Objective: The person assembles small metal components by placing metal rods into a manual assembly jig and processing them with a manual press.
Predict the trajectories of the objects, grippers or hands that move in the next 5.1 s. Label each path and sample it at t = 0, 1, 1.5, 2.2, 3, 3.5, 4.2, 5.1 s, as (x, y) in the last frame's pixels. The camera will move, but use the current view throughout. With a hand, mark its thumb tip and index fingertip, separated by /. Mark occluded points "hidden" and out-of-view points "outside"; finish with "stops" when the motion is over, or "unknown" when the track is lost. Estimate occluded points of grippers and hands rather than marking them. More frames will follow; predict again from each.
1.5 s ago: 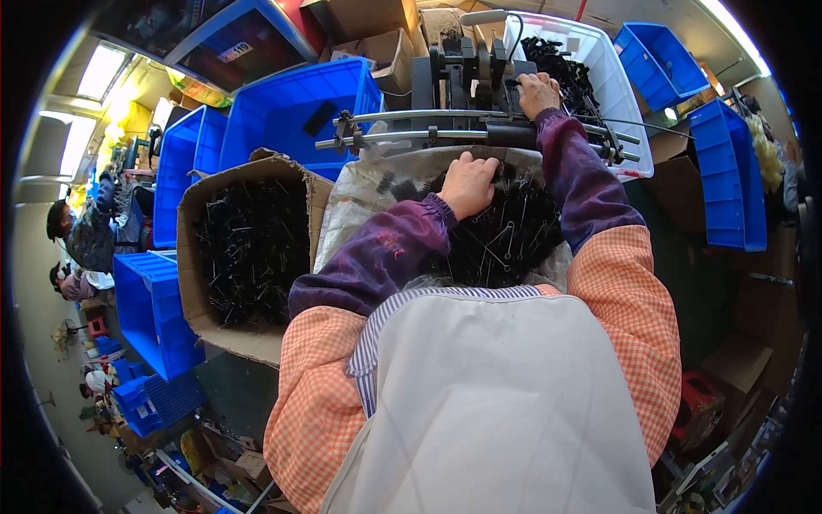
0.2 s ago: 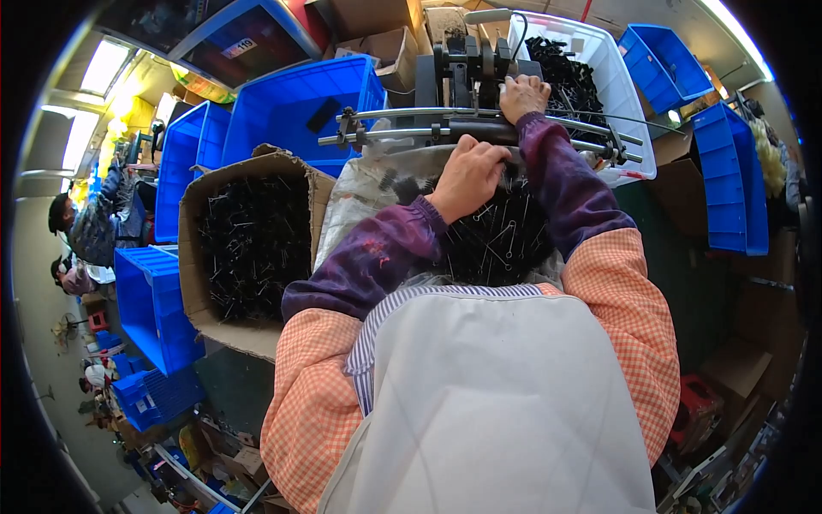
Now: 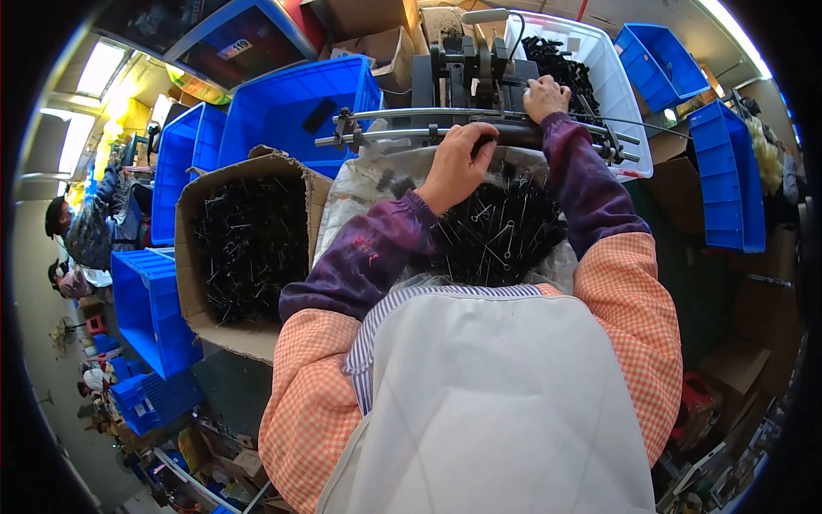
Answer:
black wire-handled brush: (483, 145) (511, 81) (507, 80) (494, 85) (576, 68) hidden hidden hidden
black wire-handled brush: hidden hidden hidden (474, 178) (496, 154) (523, 87) (516, 82) (511, 85)
left hand: (493, 147)/(496, 136) (480, 207)/(476, 191) (478, 202)/(474, 193) (474, 166)/(473, 161) (485, 143)/(483, 138) (474, 165)/(462, 157) (457, 188)/(451, 178) (453, 145)/(451, 134)
right hand: (527, 90)/(531, 85) (519, 86)/(519, 79) (518, 84)/(515, 76) (496, 86)/(504, 84) (574, 79)/(584, 73) (523, 94)/(524, 85) (525, 86)/(523, 79) (521, 90)/(527, 86)

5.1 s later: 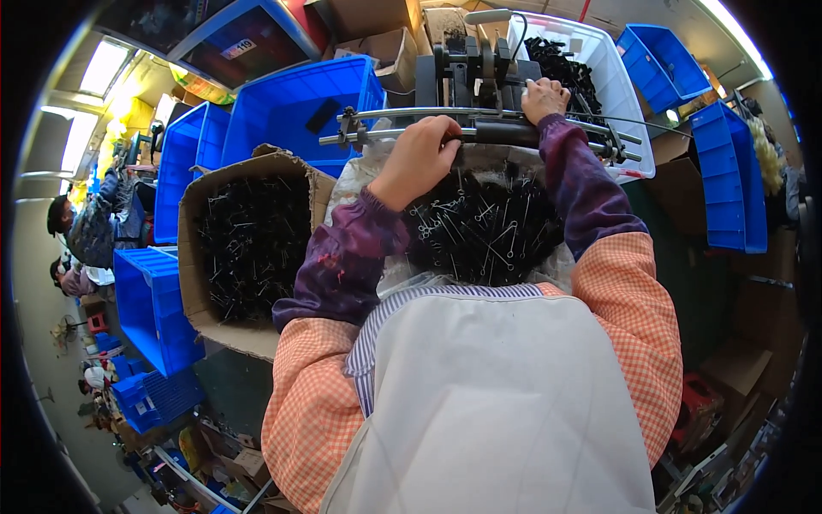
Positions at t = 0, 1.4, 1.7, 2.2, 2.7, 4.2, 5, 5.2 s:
black wire-handled brush: (453, 152) (515, 80) (514, 80) (517, 84) (510, 88) hidden hidden hidden
black wire-handled brush: hidden hidden hidden hidden (464, 172) (512, 81) (499, 87) (499, 88)
left hand: (458, 143)/(456, 132) (476, 193)/(457, 171) (476, 195)/(456, 178) (475, 180)/(471, 175) (463, 156)/(460, 150) (469, 196)/(464, 182) (458, 160)/(466, 153) (451, 151)/(459, 145)
right hand: (526, 91)/(531, 87) (523, 84)/(523, 77) (521, 84)/(520, 77) (527, 91)/(534, 87) (521, 90)/(526, 86) (520, 85)/(516, 78) (503, 87)/(509, 85) (505, 87)/(511, 84)

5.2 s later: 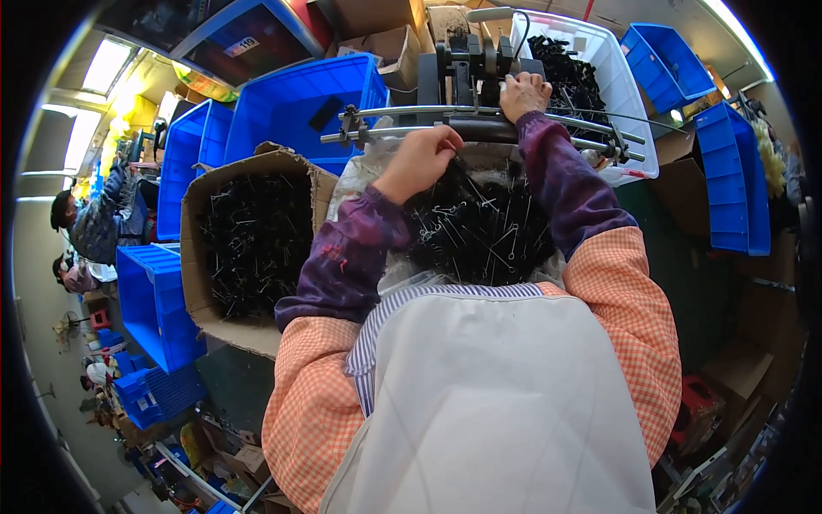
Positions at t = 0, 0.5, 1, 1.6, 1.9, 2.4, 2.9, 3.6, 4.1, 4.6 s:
black wire-handled brush: (500, 86) (584, 66) hidden hidden hidden hidden hidden hidden hidden hidden
black wire-handled brush: (457, 164) (486, 151) (528, 95) (519, 81) (516, 78) (519, 81) (505, 86) hidden hidden hidden
black wire-handled brush: hidden hidden hidden hidden hidden hidden (461, 183) (501, 149) (522, 81) (517, 79)
left hand: (451, 150)/(458, 144) (473, 140)/(476, 135) (489, 160)/(483, 146) (461, 193)/(457, 186) (464, 181)/(461, 179) (464, 175)/(462, 171) (455, 174)/(459, 170) (487, 139)/(490, 130) (450, 198)/(443, 188) (454, 180)/(457, 173)
right hand: (506, 85)/(511, 82) (569, 79)/(573, 75) (528, 99)/(526, 91) (523, 85)/(524, 76) (522, 83)/(520, 75) (530, 89)/(538, 86) (512, 86)/(517, 83) (557, 99)/(554, 89) (525, 85)/(528, 78) (524, 81)/(524, 75)

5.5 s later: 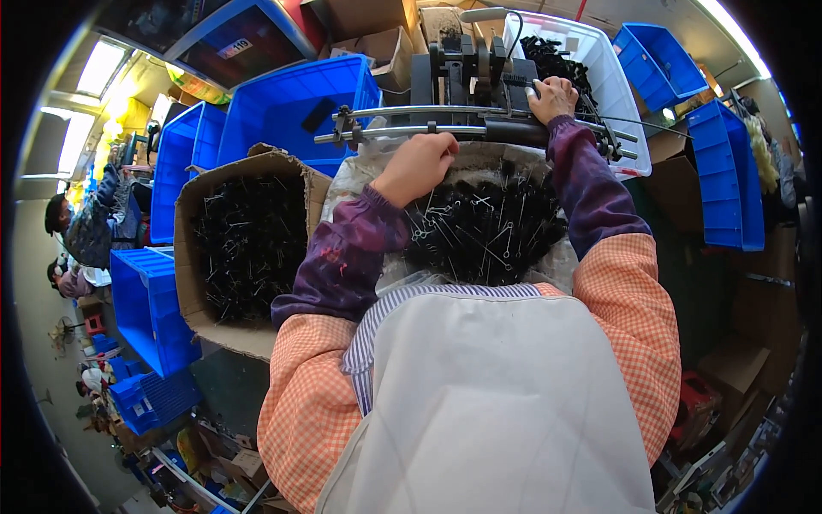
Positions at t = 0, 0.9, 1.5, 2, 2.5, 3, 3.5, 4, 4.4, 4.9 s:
black wire-handled brush: (516, 81) (535, 84) hidden hidden hidden hidden hidden hidden hidden hidden
black wire-handled brush: (451, 173) (477, 156) (506, 100) (513, 81) (511, 80) (508, 79) (513, 81) (501, 85) (544, 84) hidden
black wire-handled brush: hidden hidden hidden hidden hidden hidden (442, 154) (449, 154) (464, 153) (485, 134)
left hand: (452, 159)/(453, 152) (472, 145)/(470, 137) (475, 146)/(463, 131) (423, 186)/(411, 177) (419, 188)/(411, 182) (430, 145)/(427, 142) (444, 137)/(440, 132) (449, 144)/(448, 134) (458, 142)/(459, 134) (479, 133)/(474, 121)
right hand: (529, 89)/(537, 83) (539, 86)/(541, 81) (514, 109)/(509, 101) (518, 86)/(519, 78) (517, 83)/(518, 76) (513, 81)/(513, 74) (524, 89)/(531, 86) (508, 88)/(513, 83) (549, 83)/(551, 80) (496, 134)/(488, 128)

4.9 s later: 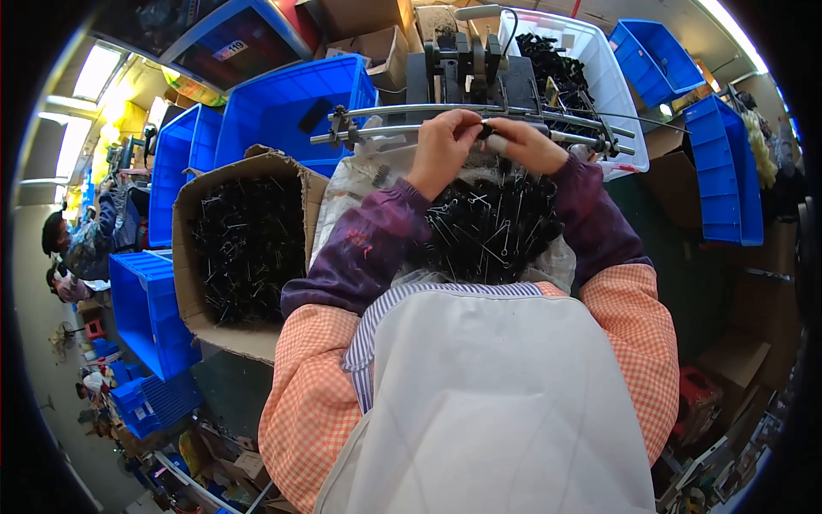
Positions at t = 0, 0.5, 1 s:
black wire-handled brush: (484, 131) (509, 77) (508, 75)
left hand: (478, 130)/(473, 118) (416, 198)/(413, 187) (418, 181)/(421, 172)
right hand: (495, 131)/(486, 125) (515, 81)/(516, 74) (513, 79)/(514, 72)

